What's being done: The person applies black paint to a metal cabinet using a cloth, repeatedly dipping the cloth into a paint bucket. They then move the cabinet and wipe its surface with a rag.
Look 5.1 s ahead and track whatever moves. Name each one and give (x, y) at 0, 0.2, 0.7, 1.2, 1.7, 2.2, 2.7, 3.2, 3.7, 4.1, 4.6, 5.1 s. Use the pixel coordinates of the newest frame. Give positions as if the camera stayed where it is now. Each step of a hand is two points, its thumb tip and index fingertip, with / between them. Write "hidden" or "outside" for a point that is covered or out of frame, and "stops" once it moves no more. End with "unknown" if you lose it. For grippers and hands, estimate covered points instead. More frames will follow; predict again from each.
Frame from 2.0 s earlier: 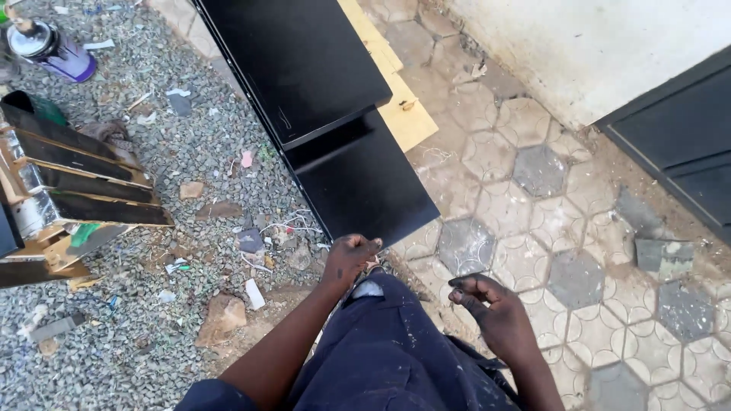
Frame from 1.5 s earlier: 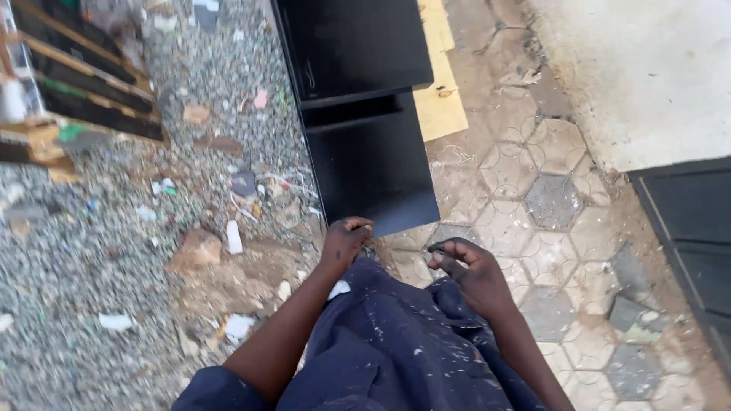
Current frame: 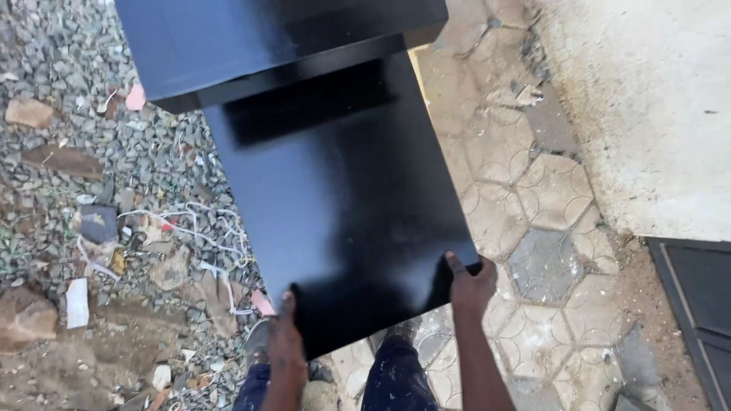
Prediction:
long glossy black cabinet: (291, 57) (385, 48) (458, 10) outside stops
left hand: (285, 294)/(277, 317) (374, 272)/(367, 295) (422, 260)/(391, 268) (304, 362)/(331, 337) outside unknown
right hand: (452, 254)/(472, 259) (520, 223)/(540, 227) (530, 240)/(573, 220) outside unknown

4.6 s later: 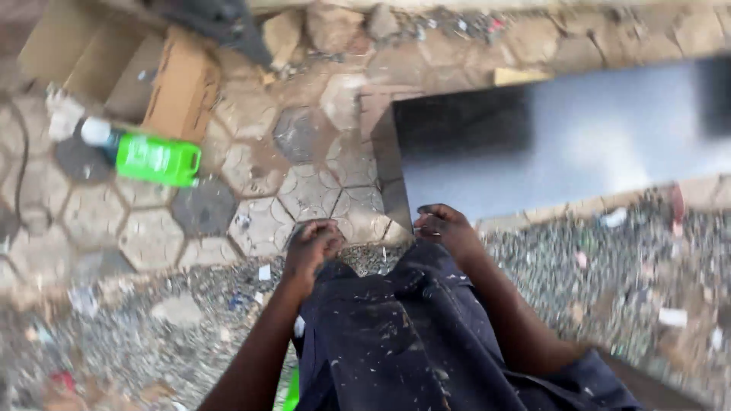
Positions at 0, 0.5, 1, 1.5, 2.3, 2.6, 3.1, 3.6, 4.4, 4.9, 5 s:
long glossy black cabinet: (594, 137) (594, 137) (594, 137) (464, 140) (510, 114) (509, 80) (574, 86) stops
left hand: (335, 229)/(335, 225) (393, 180)/(394, 178) (405, 124)/(402, 108) (408, 113)/(397, 91) (424, 68)/(405, 60) (420, 20)/(405, 10) (375, 66)/(378, 72) (380, 120)/(370, 120) (431, 270)/(432, 273) (561, 293)/(556, 294) (596, 308)/(590, 307)
right hand: (425, 218)/(419, 213) (448, 202)/(450, 202) (432, 163)/(438, 178) (425, 188)/(434, 221) (441, 175)/(433, 197) (423, 141)/(414, 161) (396, 160)/(399, 168) (365, 242)/(361, 235) (343, 365)/(336, 362) (531, 409)/(521, 407) outside/(555, 410)

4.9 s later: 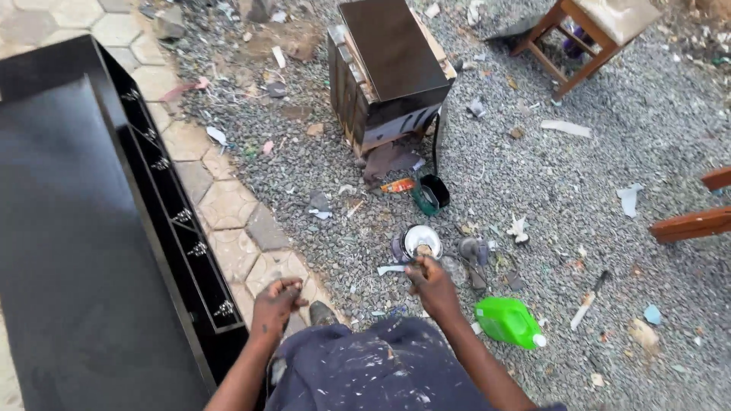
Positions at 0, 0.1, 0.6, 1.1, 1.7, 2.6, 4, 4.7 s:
brown knitted rag: (391, 160) (391, 160) (391, 160) (391, 160) (374, 165) (309, 232) (298, 179) (284, 157)
left hand: (297, 287)/(301, 282) (294, 251)/(296, 247) (327, 174)/(326, 175) (351, 139)/(349, 147) (337, 170)/(334, 179) (302, 263)/(282, 265) (258, 172)/(257, 165) (236, 137)/(245, 148)
right hand: (408, 268)/(412, 262) (399, 239)/(397, 235) (369, 165)/(378, 162) (368, 160)/(368, 158) (387, 150)/(387, 149) (324, 173)/(323, 178) (284, 158)/(266, 161) (277, 128)/(250, 127)

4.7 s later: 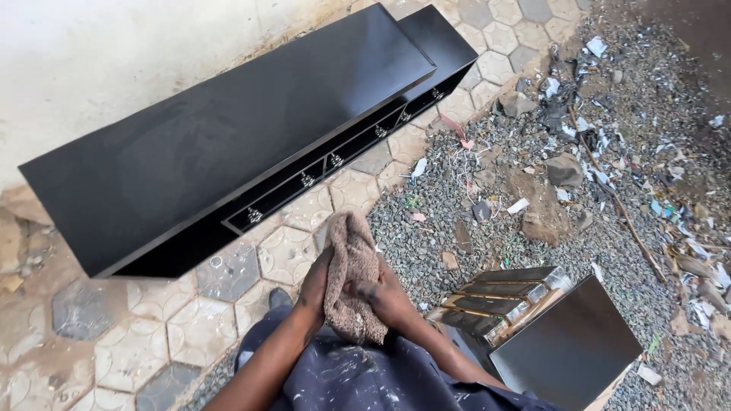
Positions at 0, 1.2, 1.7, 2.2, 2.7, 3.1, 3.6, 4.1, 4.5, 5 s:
brown knitted rag: (352, 277) (287, 96) (411, 30) (353, 50) (181, 148) (44, 236) (195, 93) (377, 13) (366, 5) (187, 67)
left hand: (344, 238)/(346, 240) (257, 118)/(260, 131) (347, 75)/(347, 92) (309, 113)/(310, 122) (190, 225)/(195, 227) (144, 256)/(149, 260) (200, 153)/(202, 160) (309, 66)/(315, 84) (304, 57)/(311, 73) (226, 124)/(243, 127)
right hand: (346, 293)/(355, 253) (262, 117)/(277, 97) (390, 40)/(411, 24) (334, 76)/(345, 57) (172, 189)/(174, 166) (65, 272)/(43, 262) (198, 128)/(195, 103) (371, 32)/(380, 8) (357, 22)/(369, 8) (183, 97)/(192, 76)

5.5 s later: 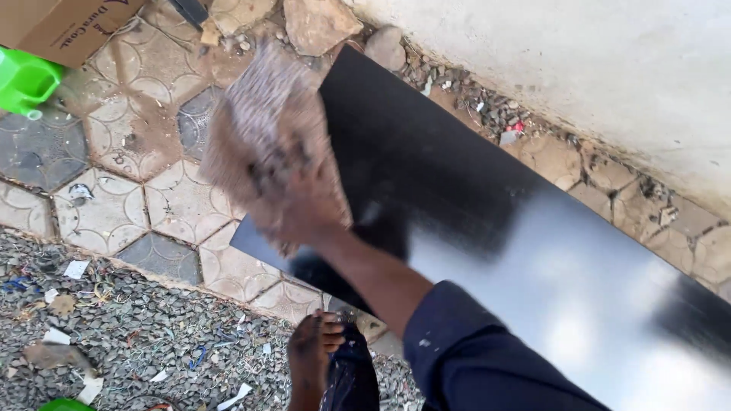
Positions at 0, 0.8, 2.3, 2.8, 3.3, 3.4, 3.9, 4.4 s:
brown knitted rag: (274, 148) (684, 403) outside outside outside outside outside outside
left hand: (318, 313)/(335, 317) outside outside outside outside outside outside outside
right hand: (254, 232)/(253, 165) (620, 409)/outside outside outside outside outside outside outside

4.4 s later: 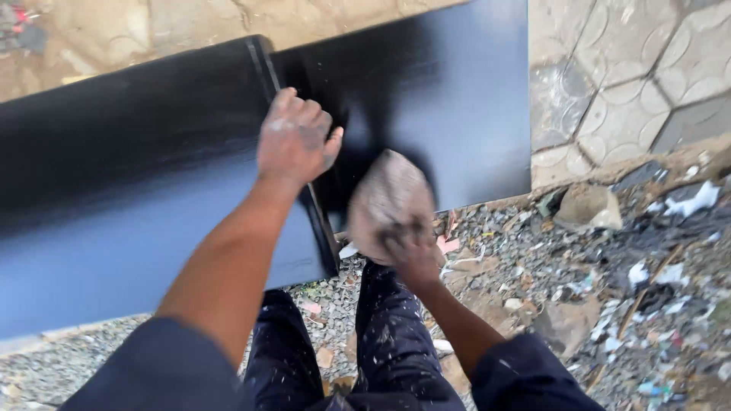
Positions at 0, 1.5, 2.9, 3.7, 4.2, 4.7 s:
brown knitted rag: (391, 205) outside outside outside outside outside
left hand: (342, 131)/(321, 125) outside outside outside outside outside
right hand: (396, 260)/(384, 242) outside outside outside outside outside

